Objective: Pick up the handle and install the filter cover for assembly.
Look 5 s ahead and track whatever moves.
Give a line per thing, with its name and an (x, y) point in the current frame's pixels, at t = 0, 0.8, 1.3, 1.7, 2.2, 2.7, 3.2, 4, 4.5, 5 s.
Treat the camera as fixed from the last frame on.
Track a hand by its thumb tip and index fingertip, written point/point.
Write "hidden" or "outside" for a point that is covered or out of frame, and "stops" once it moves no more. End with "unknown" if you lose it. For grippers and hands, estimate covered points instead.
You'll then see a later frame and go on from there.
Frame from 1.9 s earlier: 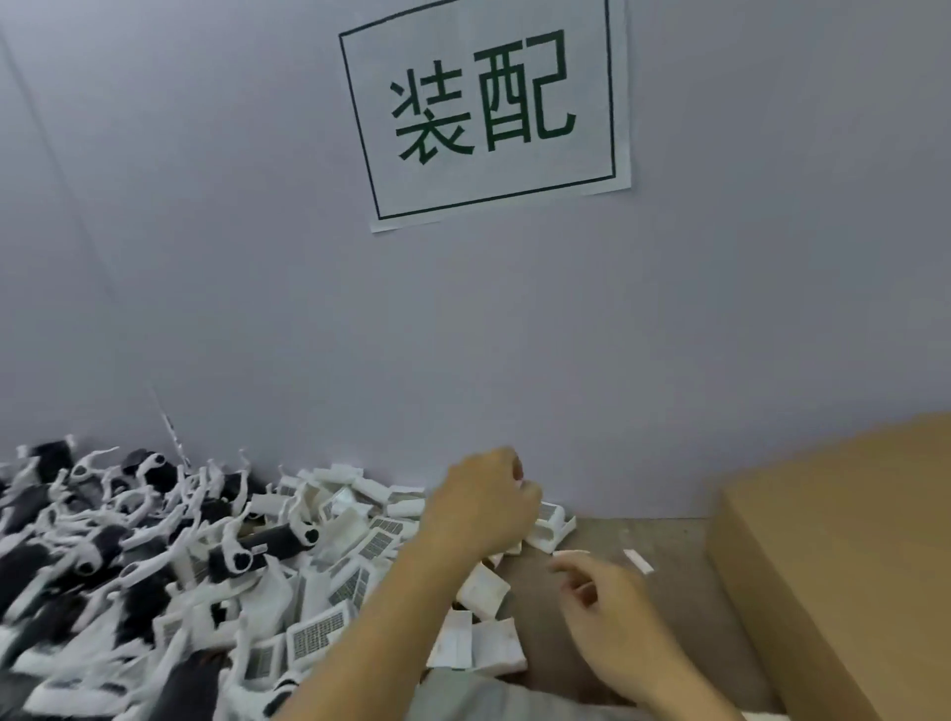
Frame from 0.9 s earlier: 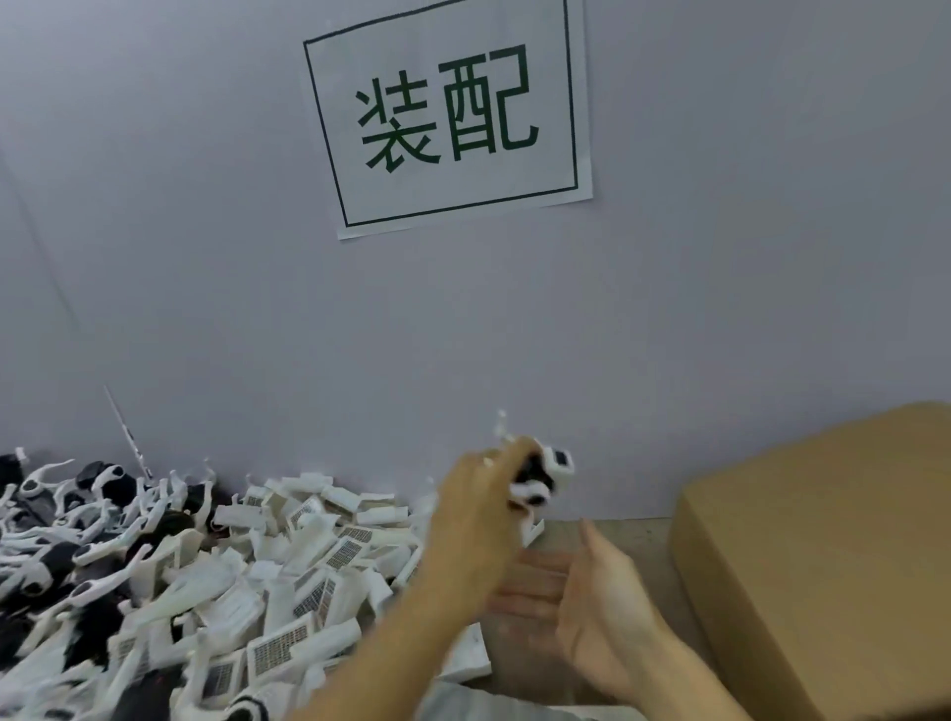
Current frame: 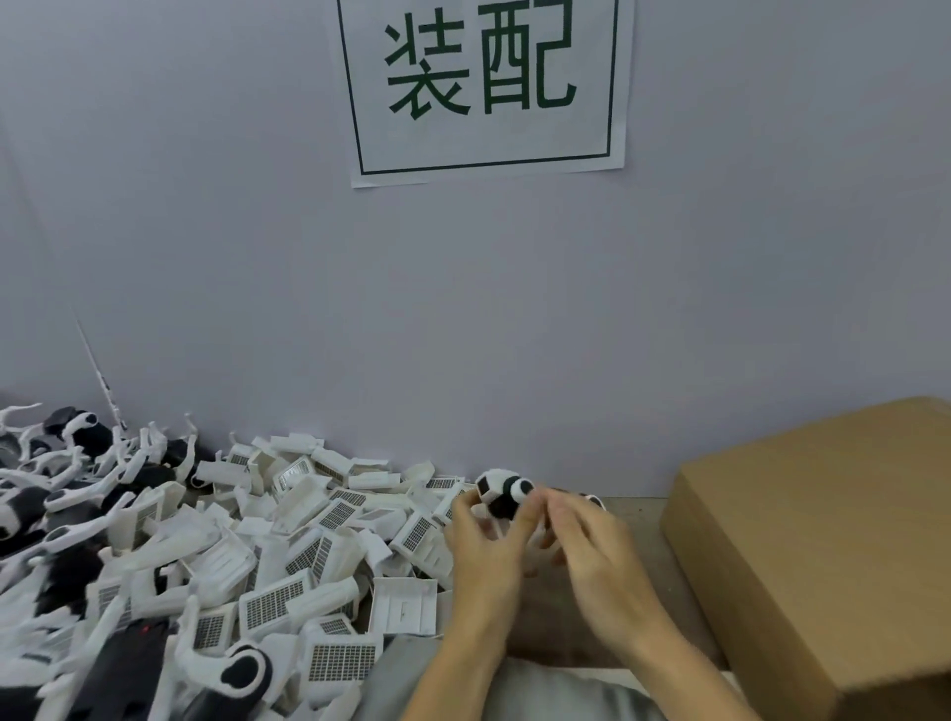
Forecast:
black toy body with white legs: (523, 500) (528, 504) (580, 469) (478, 508) (475, 492) (509, 513) (508, 518) (493, 510) (402, 457) (455, 493)
white grille cover: (403, 607) (403, 607) (403, 607) (403, 607) (403, 607) (403, 607) (403, 607) (403, 607) (506, 566) (588, 534)
left hand: (549, 491)/(502, 483) (506, 484)/(488, 480) (503, 482)/(538, 514) (503, 474)/(512, 502) (459, 463)/(492, 475) (496, 480)/(530, 493) (494, 483)/(520, 496) (478, 476)/(515, 494) (392, 404)/(425, 418) (474, 445)/(440, 436)
right hand: (552, 490)/(519, 497) (566, 501)/(554, 482) (570, 490)/(587, 479) (497, 554)/(497, 522) (636, 521)/(611, 500) (510, 533)/(496, 508) (515, 560)/(489, 527) (507, 551)/(493, 564) (405, 579)/(421, 583) (612, 542)/(590, 519)

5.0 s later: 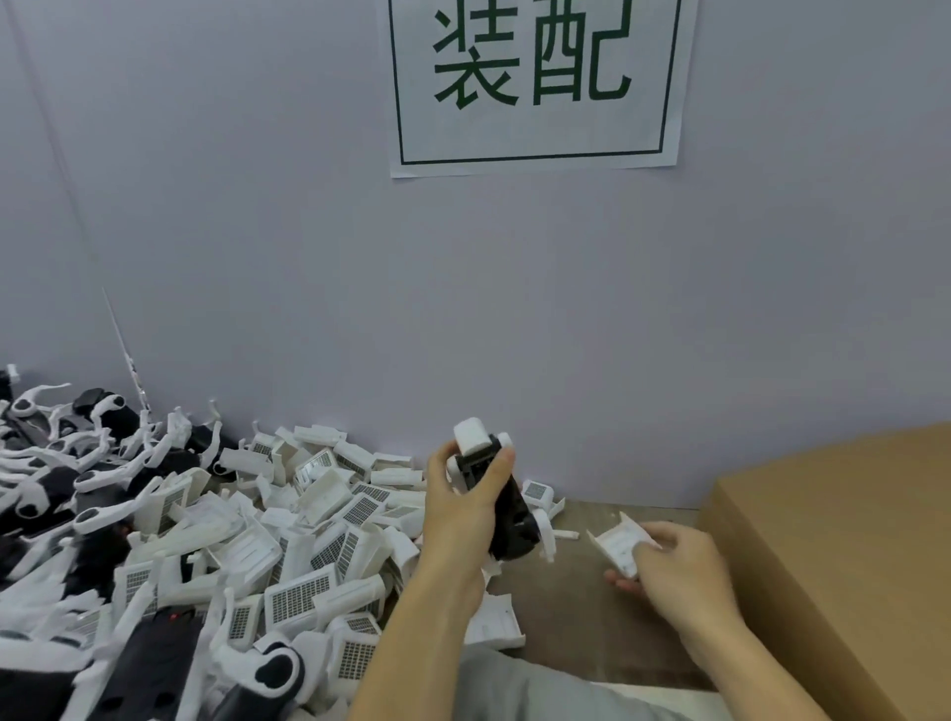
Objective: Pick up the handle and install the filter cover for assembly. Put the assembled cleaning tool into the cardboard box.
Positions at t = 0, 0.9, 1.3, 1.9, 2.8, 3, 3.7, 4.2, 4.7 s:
black toy body with white legs: (496, 495) (556, 512) (567, 511) (560, 507) outside hidden hidden hidden hidden
white grille cover: (624, 544) (570, 511) (584, 514) (577, 501) hidden hidden hidden hidden hidden
left hand: (511, 446)/(474, 434) (551, 480)/(544, 448) (569, 480)/(562, 447) (571, 507)/(545, 467) (511, 489)/(535, 488) (544, 508)/(568, 510) (260, 432)/(252, 381) (219, 425)/(211, 422) (321, 390)/(316, 367)
right hand: (647, 553)/(624, 528) (577, 491)/(561, 490) (585, 484)/(568, 485) (575, 494)/(569, 482) outside (737, 446)/(716, 456) (563, 576)/(537, 581) (552, 592)/(540, 610) (557, 580)/(531, 582)

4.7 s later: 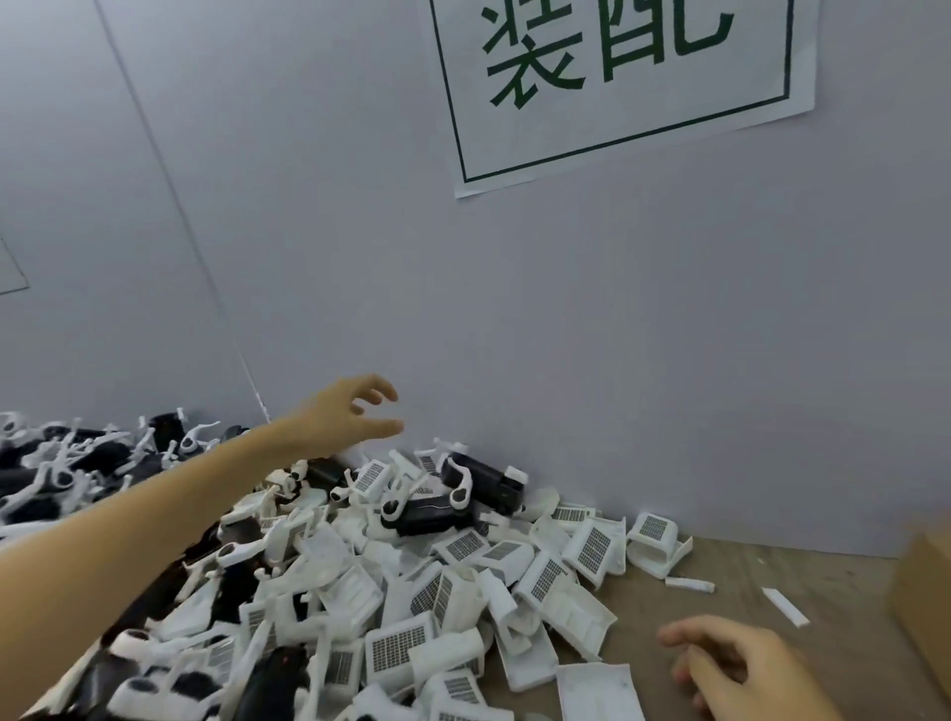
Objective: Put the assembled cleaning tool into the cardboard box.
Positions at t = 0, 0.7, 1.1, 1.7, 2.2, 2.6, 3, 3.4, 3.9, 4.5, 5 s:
black toy body with white legs: hidden hidden hidden hidden hidden outside (384, 602) (509, 475) (781, 575) (700, 632) (690, 598)
black toy body with white legs: hidden (355, 489) (319, 490) stops
black toy body with white legs: hidden hidden hidden (213, 663) (294, 493) (433, 479) stops
left hand: (405, 425)/(400, 402) (383, 459)/(372, 445) (347, 577)/(363, 489) (272, 636)/(292, 591) (341, 442)/(327, 432) (417, 526)/(381, 473) unknown
right hand: (683, 655)/(647, 658) (679, 660)/(647, 666) (683, 666)/(648, 666) (681, 666)/(648, 670) (685, 664)/(650, 667) (685, 664)/(649, 666) (687, 669)/(650, 672) (683, 643)/(650, 650) (803, 551)/(716, 588) (656, 659)/(654, 643) (656, 635)/(657, 583)

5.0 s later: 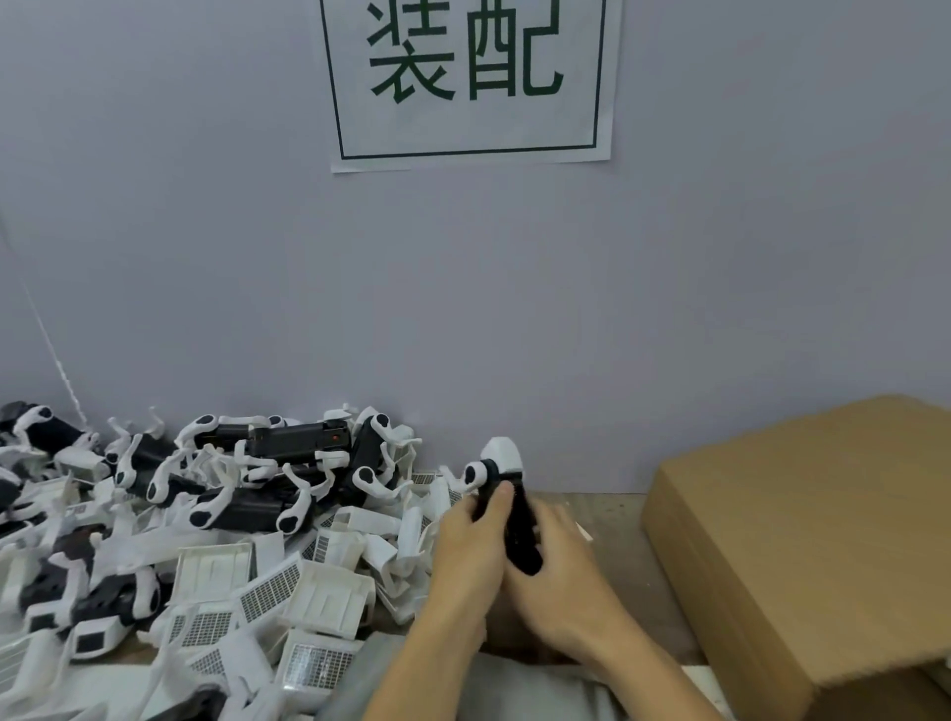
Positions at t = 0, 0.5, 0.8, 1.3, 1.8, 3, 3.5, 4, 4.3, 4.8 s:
black toy body with white legs: (510, 510) (504, 505) (542, 504) (483, 488) (452, 498) (476, 501) (456, 494) (406, 487) (452, 496) (500, 512)
white grille cover: (455, 616) (455, 616) (455, 616) (455, 616) (455, 616) (455, 616) (455, 616) (476, 585) (578, 496) (507, 510)
left hand: (504, 484)/(521, 498) (512, 494)/(516, 488) (541, 520)/(546, 497) (464, 475)/(485, 481) (421, 464)/(477, 475) (470, 493)/(493, 500) (446, 471)/(481, 484) (415, 438)/(428, 453) (467, 452)/(469, 471) (496, 473)/(524, 478)
right hand: (484, 545)/(489, 511) (489, 561)/(476, 531) (523, 493)/(528, 488) (558, 478)/(555, 464) (491, 559)/(473, 552) (479, 548)/(465, 513) (471, 523)/(464, 502) (492, 574)/(495, 587) (609, 483)/(583, 476) (533, 483)/(520, 489)

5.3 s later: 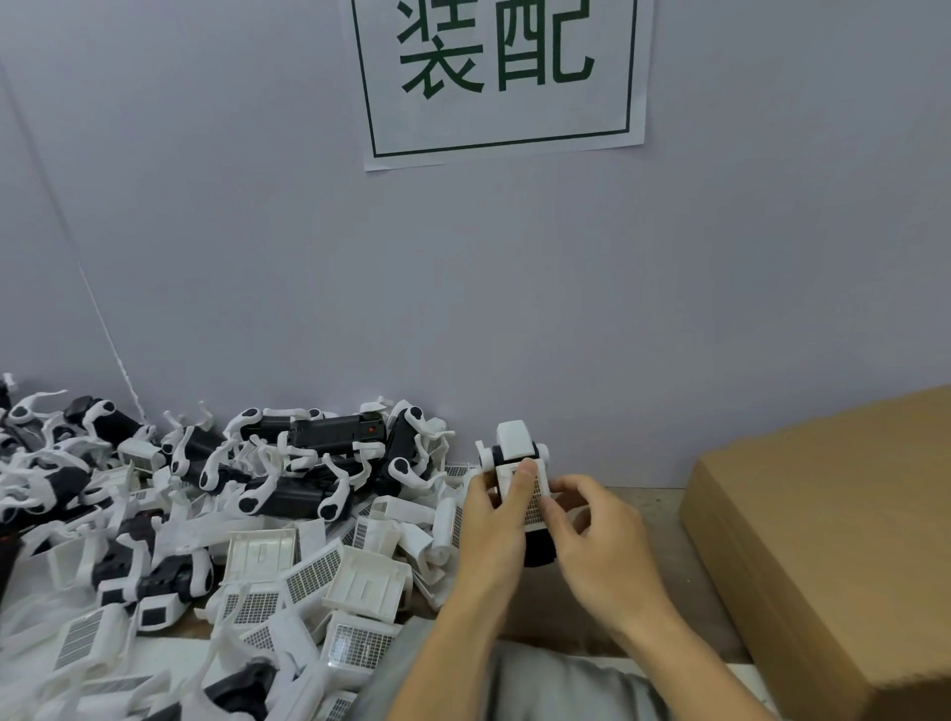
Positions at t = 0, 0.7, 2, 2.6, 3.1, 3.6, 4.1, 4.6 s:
black toy body with white legs: (525, 495) (552, 500) (543, 491) (566, 496) (624, 411) hidden hidden hidden
white grille cover: (526, 497) (552, 506) (545, 491) hidden hidden hidden hidden hidden
left hand: (527, 464)/(527, 467) (546, 475)/(563, 472) (543, 491)/(545, 475) (493, 452)/(481, 436) (489, 467)/(512, 464) (543, 509)/(560, 502) (427, 443)/(400, 431) (401, 414)/(395, 414)
right hand: (540, 490)/(538, 485) (557, 480)/(548, 478) (552, 497)/(552, 474) (571, 504)/(564, 500) (625, 425)/(625, 454) (735, 407)/(708, 386) (553, 550)/(529, 546) (552, 541)/(530, 537)

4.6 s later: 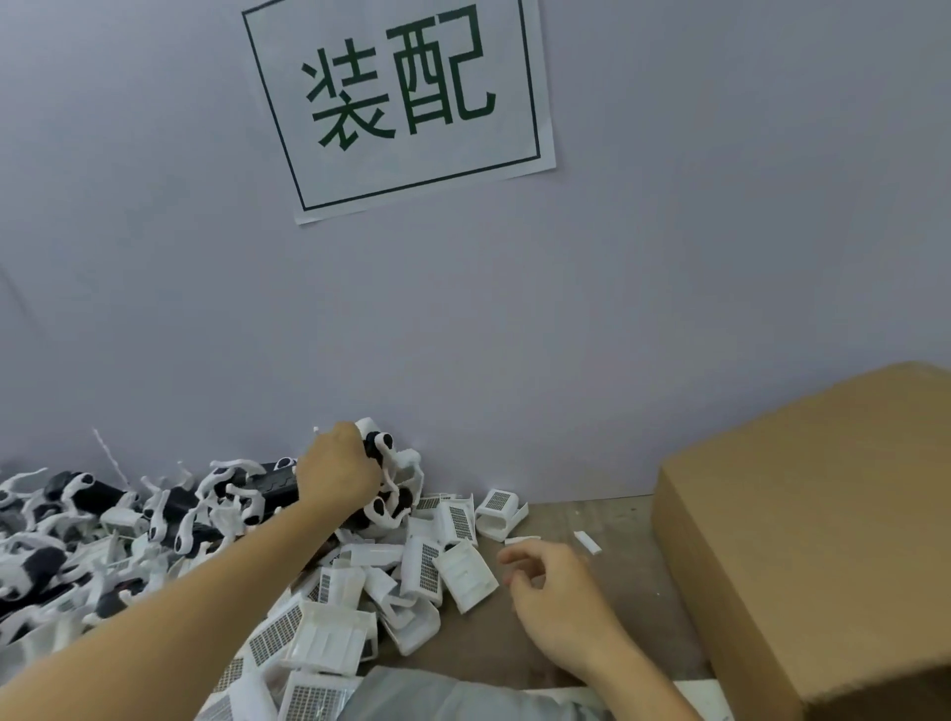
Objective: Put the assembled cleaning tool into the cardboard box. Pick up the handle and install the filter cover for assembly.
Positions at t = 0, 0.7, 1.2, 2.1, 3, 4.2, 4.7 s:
black toy body with white legs: (369, 476) (515, 505) (476, 518) (560, 518) (463, 511) (482, 521) (484, 524)
left hand: (361, 456)/(353, 458) (488, 497)/(502, 496) (478, 490)/(499, 493) (558, 557)/(580, 522) (445, 481)/(478, 488) (483, 502)/(493, 493) (483, 505)/(492, 492)
right hand: (515, 570)/(491, 569) (499, 524)/(503, 475) (488, 545)/(467, 513) (534, 494)/(558, 502) (513, 550)/(480, 530) (491, 549)/(470, 522) (496, 563)/(476, 528)

